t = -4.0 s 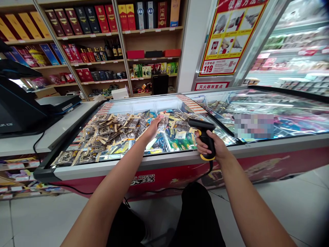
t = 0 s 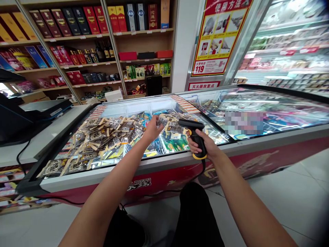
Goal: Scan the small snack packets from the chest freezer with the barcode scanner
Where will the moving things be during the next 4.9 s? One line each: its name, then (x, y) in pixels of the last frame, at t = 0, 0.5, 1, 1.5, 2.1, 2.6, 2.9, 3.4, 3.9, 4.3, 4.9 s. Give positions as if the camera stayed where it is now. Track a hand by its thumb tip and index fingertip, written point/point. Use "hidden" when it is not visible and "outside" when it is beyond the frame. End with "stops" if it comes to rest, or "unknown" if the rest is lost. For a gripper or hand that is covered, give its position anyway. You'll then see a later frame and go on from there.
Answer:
black and yellow barcode scanner: (195, 134) (195, 135) (198, 134) (197, 134) (197, 135) (196, 134) (189, 129) (170, 131) (171, 131) (185, 122) (182, 124)
small brown snack packet: (160, 121) (159, 123) (160, 125) (165, 127) hidden hidden hidden hidden hidden hidden hidden
small brown snack packet: hidden hidden hidden hidden (136, 119) (142, 119) (143, 111) (142, 113) (143, 114) (158, 117) hidden
left hand: (162, 124)/(160, 122) (162, 124)/(159, 121) (162, 129)/(157, 117) (166, 133)/(165, 126) (145, 133)/(144, 127) (144, 124)/(146, 120) (142, 112)/(141, 110) (142, 116)/(137, 108) (142, 117)/(137, 109) (157, 120)/(149, 110) (152, 127)/(153, 120)
right hand: (195, 129)/(189, 135) (195, 129)/(189, 136) (198, 129)/(191, 134) (198, 130)/(190, 135) (197, 130)/(190, 136) (195, 130)/(189, 136) (186, 124)/(182, 129) (170, 126)/(167, 133) (171, 126)/(168, 133) (187, 115)/(180, 121) (185, 117)/(176, 123)

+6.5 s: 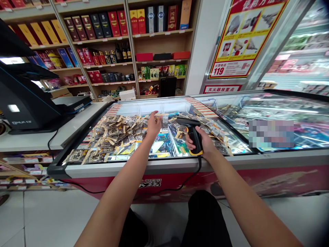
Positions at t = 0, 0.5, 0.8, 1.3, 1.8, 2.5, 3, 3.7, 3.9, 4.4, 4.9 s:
black and yellow barcode scanner: (193, 132) (188, 137) (187, 137) (200, 129) (200, 130) (196, 133) (195, 132) (195, 133) stops
small brown snack packet: (161, 120) (160, 122) (159, 122) (160, 117) (173, 125) hidden hidden hidden hidden hidden hidden
small brown snack packet: hidden hidden hidden hidden hidden (148, 120) (151, 118) (155, 119) (156, 121) (162, 122) (163, 123)
left hand: (162, 117)/(158, 112) (156, 115)/(157, 116) (154, 115)/(156, 116) (159, 119)/(159, 114) (170, 130)/(168, 122) (156, 128)/(155, 123) (160, 123)/(159, 122) (155, 114)/(155, 116) (153, 110)/(156, 116) (160, 112)/(166, 114) (163, 115)/(169, 118)
right hand: (194, 126)/(187, 133) (188, 131)/(184, 139) (187, 131)/(182, 139) (202, 123)/(194, 129) (202, 123)/(195, 129) (196, 124)/(190, 131) (195, 125)/(189, 131) (194, 126)/(189, 132) (194, 126)/(187, 133) (194, 129)/(186, 136) (196, 129)/(186, 135)

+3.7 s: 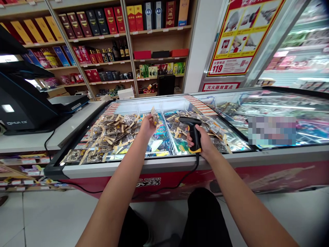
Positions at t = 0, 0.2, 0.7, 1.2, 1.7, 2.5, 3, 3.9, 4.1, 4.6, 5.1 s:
small brown snack packet: (154, 117) (155, 120) (161, 120) (162, 121) (161, 121) (173, 123) hidden hidden hidden hidden hidden
small brown snack packet: hidden hidden hidden hidden hidden hidden (150, 114) (154, 116) (156, 114) (168, 116) (170, 117)
left hand: (154, 113)/(154, 114) (152, 109)/(155, 115) (158, 110)/(165, 112) (162, 113)/(168, 117) (161, 114)/(167, 116) (174, 129)/(173, 125) (163, 121)/(161, 115) (159, 120)/(159, 119) (154, 116)/(156, 114) (163, 125)/(165, 113) (165, 126)/(168, 115)
right hand: (194, 124)/(188, 131) (193, 124)/(187, 131) (193, 127)/(185, 134) (195, 127)/(185, 133) (196, 126)/(186, 133) (198, 123)/(189, 129) (196, 126)/(187, 132) (196, 128)/(184, 134) (195, 128)/(184, 133) (203, 123)/(190, 128) (202, 123)/(191, 129)

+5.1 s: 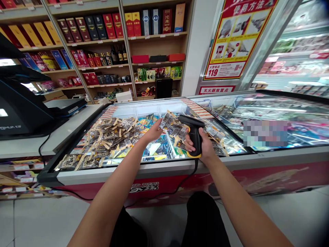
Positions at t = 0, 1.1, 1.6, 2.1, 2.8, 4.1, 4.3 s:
black and yellow barcode scanner: (194, 132) (204, 129) (191, 135) (191, 136) (192, 135) (187, 141) (187, 142)
small brown snack packet: (168, 121) (187, 123) hidden hidden hidden hidden hidden
orange-edged snack packet: hidden hidden (137, 137) (139, 133) (158, 124) (150, 124) (150, 124)
left hand: (162, 130)/(165, 119) (187, 126)/(185, 121) (143, 141)/(139, 136) (138, 133)/(139, 135) (162, 121)/(160, 126) (152, 121)/(149, 120) (152, 121)/(149, 120)
right hand: (199, 127)/(188, 133) (211, 124)/(197, 129) (196, 131)/(184, 135) (195, 131)/(184, 135) (195, 130)/(184, 135) (188, 135)/(181, 143) (188, 135)/(182, 144)

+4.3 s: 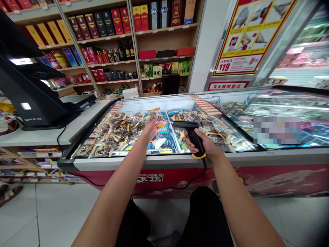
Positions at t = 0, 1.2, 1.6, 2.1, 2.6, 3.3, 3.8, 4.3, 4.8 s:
black and yellow barcode scanner: (192, 136) (215, 125) (211, 125) (209, 126) (204, 126) (190, 136) (190, 136) (202, 128) (202, 128)
orange-edged snack packet: (157, 119) (192, 116) (189, 118) (189, 118) hidden hidden hidden hidden hidden
small brown snack packet: hidden hidden hidden (155, 136) (157, 120) (152, 122) (153, 123) (164, 122) (169, 128)
left hand: (159, 116)/(155, 115) (188, 117)/(185, 115) (166, 123)/(164, 123) (160, 139)/(158, 136) (165, 126)/(162, 123) (148, 119)/(153, 116) (148, 119)/(154, 117) (164, 126)/(163, 120) (168, 136)/(172, 130)
right hand: (194, 129)/(188, 138) (225, 119)/(210, 123) (219, 120)/(207, 123) (215, 120)/(202, 124) (209, 121)/(197, 125) (191, 129)/(186, 138) (191, 130)/(186, 138) (208, 122)/(195, 127) (207, 122)/(196, 128)

